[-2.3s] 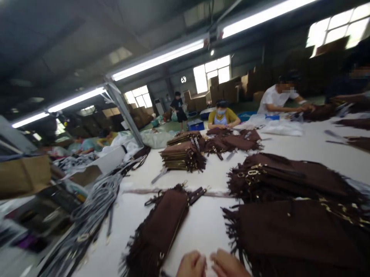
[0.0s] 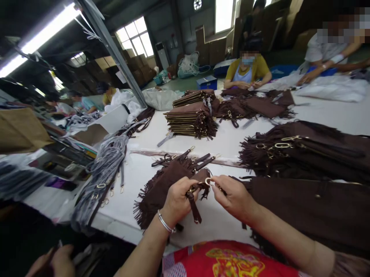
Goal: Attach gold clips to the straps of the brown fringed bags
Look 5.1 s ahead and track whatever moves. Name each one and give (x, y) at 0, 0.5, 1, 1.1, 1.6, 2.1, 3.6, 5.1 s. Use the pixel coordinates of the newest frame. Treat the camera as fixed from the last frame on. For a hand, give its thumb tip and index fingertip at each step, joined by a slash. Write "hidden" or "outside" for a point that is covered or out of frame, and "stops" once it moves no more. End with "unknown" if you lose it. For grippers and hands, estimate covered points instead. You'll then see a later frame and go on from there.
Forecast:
brown fringed bag: (195, 189) (203, 238) (230, 240) (258, 218) (308, 197) stops
brown fringed bag: (159, 189) (159, 189) (159, 189) (159, 189) (159, 189) (159, 189) (159, 189) (186, 177)
brown wrist strap with gold clip: (213, 183) (229, 212) (282, 239) (365, 212) hidden hidden hidden hidden
brown wrist strap with gold clip: (202, 159) (202, 159) (202, 159) (202, 159) (202, 159) (204, 152) (219, 233) (233, 224)
left hand: (198, 189)/(201, 186) (219, 206)/(222, 210) (272, 236)/(270, 223) (246, 193)/(245, 188) (209, 186)/(210, 189) (202, 155)/(202, 154) (212, 227)/(217, 242) (167, 182)/(164, 181)
right hand: (215, 187)/(209, 184) (229, 215)/(223, 212) (268, 241)/(266, 240) (341, 210)/(333, 197) (242, 208)/(235, 199) unknown

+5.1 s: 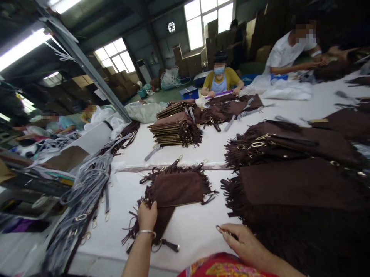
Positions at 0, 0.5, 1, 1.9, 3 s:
brown fringed bag: (177, 189) (178, 177) (179, 175) (232, 256) (230, 255)
brown wrist strap with gold clip: (225, 232) (236, 234) (248, 237) (251, 219) (247, 230)
left hand: (156, 199)/(153, 198) (192, 197)/(199, 187) (199, 186)/(201, 183) (245, 250)/(239, 254) (240, 236)/(238, 241)

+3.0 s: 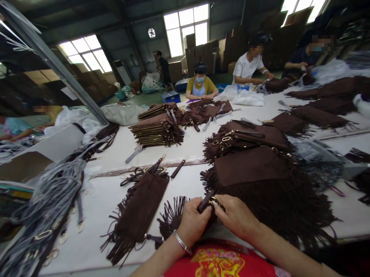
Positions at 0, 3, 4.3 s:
brown fringed bag: (205, 227) (243, 180) (243, 180)
brown wrist strap with gold clip: (178, 168) (183, 187) (183, 238)
left hand: (211, 207)/(210, 212) (181, 187)/(182, 196) (175, 226)/(179, 223)
right hand: (217, 204)/(214, 207) (203, 190)/(198, 188) (186, 238)/(180, 237)

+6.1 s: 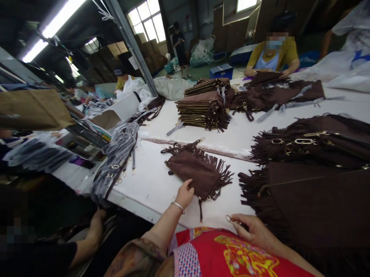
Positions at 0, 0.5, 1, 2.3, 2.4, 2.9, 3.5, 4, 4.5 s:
brown fringed bag: (195, 173) (192, 170) hidden (226, 187) (227, 190) (195, 197) (222, 208) (226, 193) (227, 208)
brown wrist strap with gold clip: (236, 222) (232, 220) hidden (243, 195) (249, 190) (243, 183) (241, 185) (247, 190) (242, 190)
left hand: (192, 189)/(192, 180) (204, 196)/(211, 193) unknown

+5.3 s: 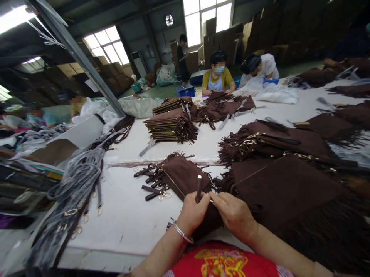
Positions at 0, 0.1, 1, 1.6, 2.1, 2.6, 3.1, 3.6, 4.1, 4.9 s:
brown fringed bag: (208, 222) (208, 222) (206, 220) (211, 224) (213, 226) (217, 231) (269, 195) (233, 187) (205, 181) (205, 181)
brown fringed bag: (184, 175) (184, 175) (184, 175) (184, 175) (184, 175) (184, 175) (184, 175) (184, 175) (184, 175) (182, 187)
left hand: (209, 194)/(210, 203) (208, 195)/(209, 205) (208, 195)/(210, 204) (215, 204)/(215, 203) (208, 201)/(209, 206) (212, 201)/(211, 203) (217, 272)/(220, 258) unknown
right hand: (217, 204)/(209, 195) (216, 205)/(209, 195) (216, 204)/(208, 193) (219, 199)/(213, 197) (216, 202)/(211, 201) (214, 220)/(210, 206) (274, 157)/(278, 144) (207, 225)/(203, 217) (185, 206)/(182, 196) (178, 207)/(176, 210)

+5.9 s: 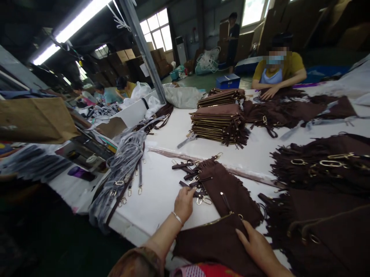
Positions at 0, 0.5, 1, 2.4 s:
brown fringed bag: (215, 242) (211, 232) (215, 236) (221, 240)
brown wrist strap with gold clip: (188, 188) (195, 199) (194, 195) (241, 230)
left hand: (192, 199)/(197, 193) (197, 195)/(196, 196) (203, 208)/(203, 208) (236, 214)/(232, 225)
right hand: (239, 229)/(238, 223) (233, 218)/(230, 218) (236, 234)/(231, 235) (246, 235)/(240, 232)

